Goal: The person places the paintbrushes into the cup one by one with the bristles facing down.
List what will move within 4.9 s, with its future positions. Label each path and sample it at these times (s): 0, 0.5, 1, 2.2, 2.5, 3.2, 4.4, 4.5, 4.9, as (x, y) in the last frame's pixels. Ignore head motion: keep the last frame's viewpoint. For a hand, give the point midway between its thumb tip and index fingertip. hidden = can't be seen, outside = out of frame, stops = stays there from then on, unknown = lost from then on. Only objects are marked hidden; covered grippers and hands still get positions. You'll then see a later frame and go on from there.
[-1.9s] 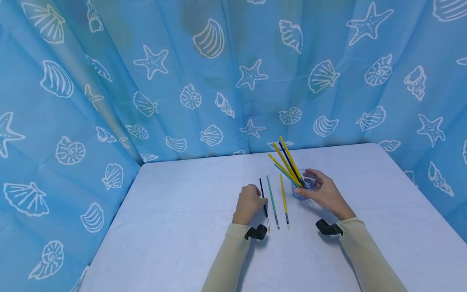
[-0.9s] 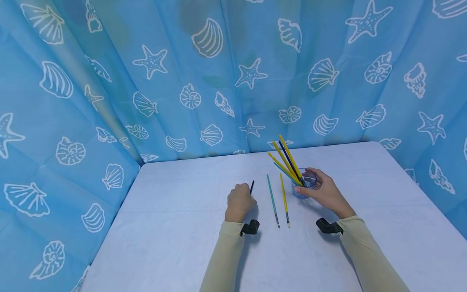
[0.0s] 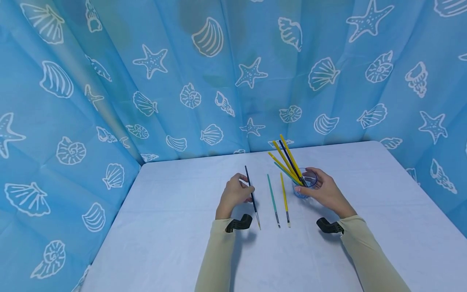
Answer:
dark blue paintbrush: (252, 197) (255, 189) (257, 178) (273, 167) (278, 165) (284, 165) (288, 170) stops
left hand: (254, 184) (253, 176) (254, 170) (267, 161) (271, 159) (279, 159) (285, 161) (284, 162) (277, 164)

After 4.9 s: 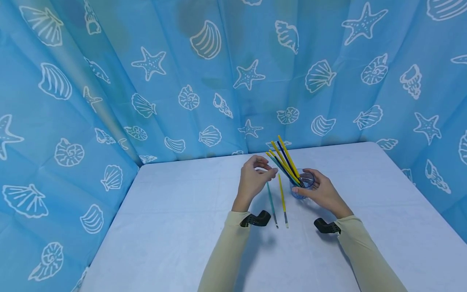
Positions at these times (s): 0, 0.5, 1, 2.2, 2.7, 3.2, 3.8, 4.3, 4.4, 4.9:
teal green paintbrush: (271, 202) (271, 202) (271, 202) (266, 202) (258, 203) (253, 201) (253, 191) (254, 186) (254, 185) (254, 176)
left hand: (274, 165) (265, 176) (266, 183) (268, 195) (263, 199) (258, 193) (255, 182) (254, 177) (254, 176) (253, 172)

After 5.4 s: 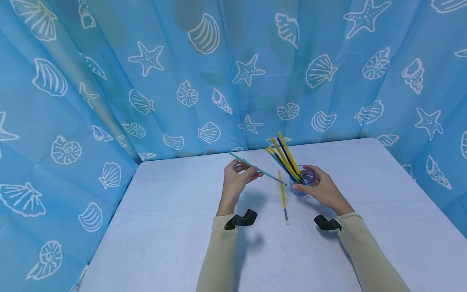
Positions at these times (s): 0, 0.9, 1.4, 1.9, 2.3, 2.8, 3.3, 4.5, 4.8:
teal green paintbrush: (258, 169) (271, 167) (280, 166) (284, 168) (286, 168) stops
left hand: (257, 165) (267, 162) (274, 160) (280, 160) (283, 162) (286, 164) (285, 166) (274, 181) (281, 183)

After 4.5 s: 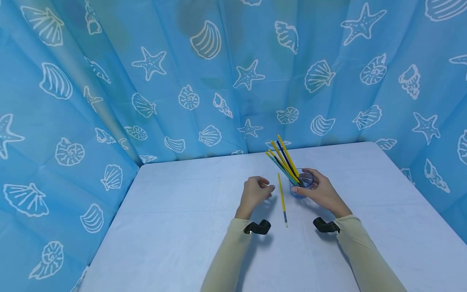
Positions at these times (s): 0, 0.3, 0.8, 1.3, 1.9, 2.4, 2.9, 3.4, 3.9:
yellow paintbrush: (282, 200) (282, 200) (283, 200) (269, 201) (261, 205) (256, 199) (255, 189) (255, 180) (258, 176)
left hand: (274, 184) (281, 186) (282, 192) (274, 195) (266, 199) (258, 187) (254, 178) (254, 172) (256, 168)

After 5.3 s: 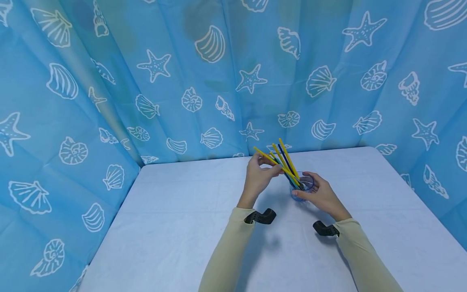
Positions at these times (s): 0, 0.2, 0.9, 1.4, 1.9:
left hand: (278, 158) (280, 159) (283, 165) (279, 169) (259, 174)

